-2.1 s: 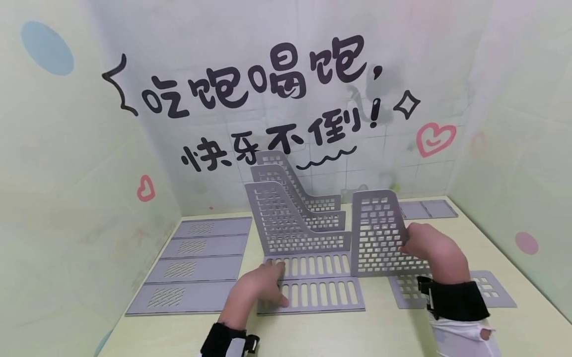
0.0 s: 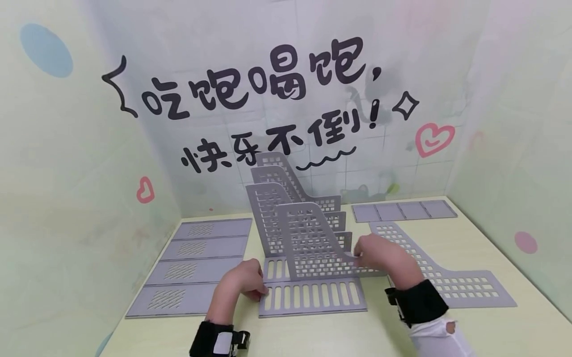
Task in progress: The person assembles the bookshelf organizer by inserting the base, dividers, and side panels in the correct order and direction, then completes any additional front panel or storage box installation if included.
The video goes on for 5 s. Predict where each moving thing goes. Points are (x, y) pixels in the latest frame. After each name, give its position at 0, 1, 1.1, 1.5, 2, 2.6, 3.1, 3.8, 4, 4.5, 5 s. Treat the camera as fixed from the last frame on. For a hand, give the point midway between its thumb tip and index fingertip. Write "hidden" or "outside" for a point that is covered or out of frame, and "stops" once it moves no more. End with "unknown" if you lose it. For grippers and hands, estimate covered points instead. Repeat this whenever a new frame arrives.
gray lattice divider panel: (315, 251) (288, 254) (289, 253) (288, 253) (287, 252) (288, 250) (290, 243) stops
gray lattice side panel: (426, 274) (426, 274) (426, 274) (426, 274) (426, 274) (411, 273) (409, 267) (404, 253) (401, 259) (400, 263) (401, 264)
left hand: (256, 288) (260, 286) (262, 285) (262, 278) (256, 284) (258, 280) (258, 271) (259, 294) stops
right hand: (348, 266) (340, 271) (340, 271) (345, 271) (387, 251) (392, 255) (396, 237) (403, 236) (402, 244) (401, 249) (397, 256)

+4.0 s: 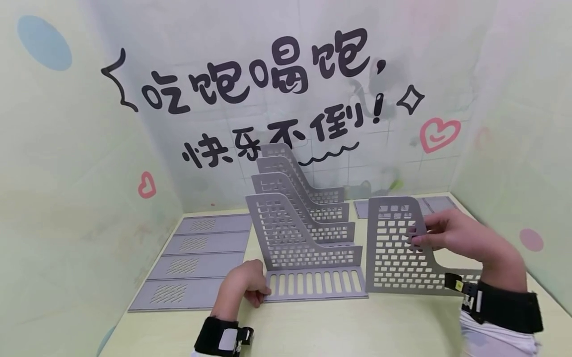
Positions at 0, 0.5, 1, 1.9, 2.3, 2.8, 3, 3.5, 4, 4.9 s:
gray lattice side panel: (407, 258) (405, 262) (406, 263) (360, 267) (364, 272) (360, 274) (334, 277) (288, 274) (288, 271) (288, 279)
left hand: (260, 292) (259, 292) (259, 291) (259, 290) (259, 293) (259, 298) (258, 299) (261, 294) (253, 278) (265, 229)
right hand: (406, 241) (404, 247) (401, 254) (363, 267) (391, 279) (381, 281) (359, 284) (318, 283) (323, 272) (353, 263)

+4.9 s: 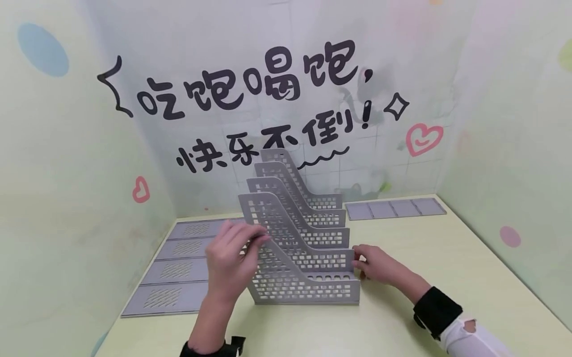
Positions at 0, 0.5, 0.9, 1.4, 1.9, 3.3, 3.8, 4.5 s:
gray lattice divider panel: (288, 238) (301, 246) (334, 250) (329, 258) stops
gray lattice side panel: (283, 278) (304, 277) (342, 277) (339, 284) stops
gray file rack with slotted base and dividers: (300, 223) (301, 217) (327, 220) (326, 229) stops
large gray four-section vented panel: (189, 260) (189, 260) (189, 260) (189, 260) hidden (231, 257) stops
left hand: (260, 232) (238, 248) (251, 273) (251, 292) unknown
right hand: (344, 262) (359, 219) (367, 200) (352, 200) (357, 192) (364, 193) stops

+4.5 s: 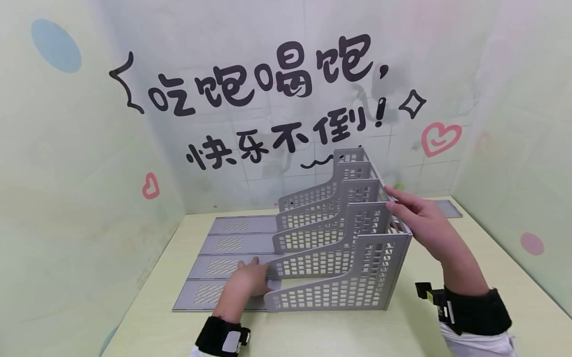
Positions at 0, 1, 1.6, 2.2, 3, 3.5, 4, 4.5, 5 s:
gray lattice divider panel: (341, 260) (340, 259) (341, 258) (341, 259) (350, 255) stops
gray lattice side panel: (351, 290) (350, 289) (351, 288) (351, 288) (362, 285) stops
large gray four-section vented panel: (239, 255) (239, 254) (239, 254) (239, 254) (232, 262) (227, 271) (229, 274) (240, 271) (221, 268)
left hand: (263, 280) (254, 296) (259, 294) (258, 294) (242, 280) (229, 281) (232, 271) (217, 279) (219, 285)
right hand: (378, 196) (377, 195) (376, 196) (377, 196) (392, 199) (398, 200) stops

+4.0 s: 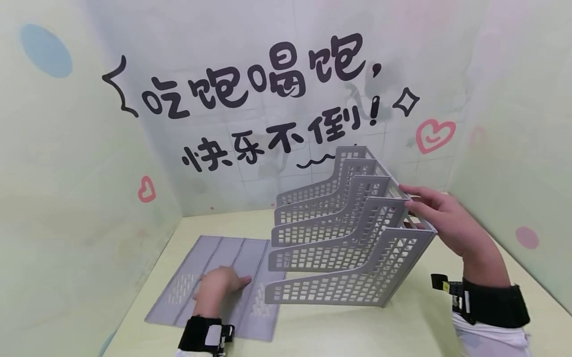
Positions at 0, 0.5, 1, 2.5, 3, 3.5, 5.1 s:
gray lattice side panel: (361, 283) (361, 283) (361, 283) (357, 289) (362, 288) (359, 288) (358, 295)
large gray four-section vented panel: (227, 276) (237, 272) (219, 270) (241, 263) (242, 262) (242, 262) (236, 262)
left hand: (230, 272) (215, 281) (217, 287) (258, 271) stops

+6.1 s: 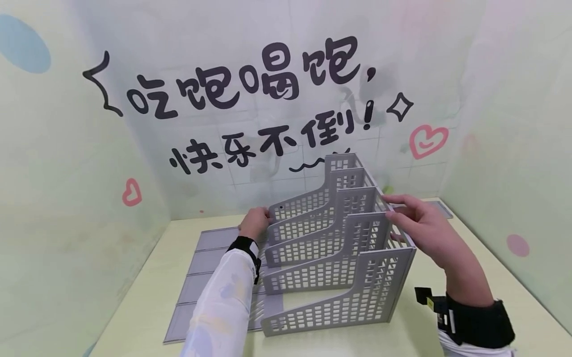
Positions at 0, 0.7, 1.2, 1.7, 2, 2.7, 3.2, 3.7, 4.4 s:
left hand: (263, 221) (265, 217) (264, 222) (258, 224) (264, 240) (265, 238) (264, 240) (265, 241) (261, 267)

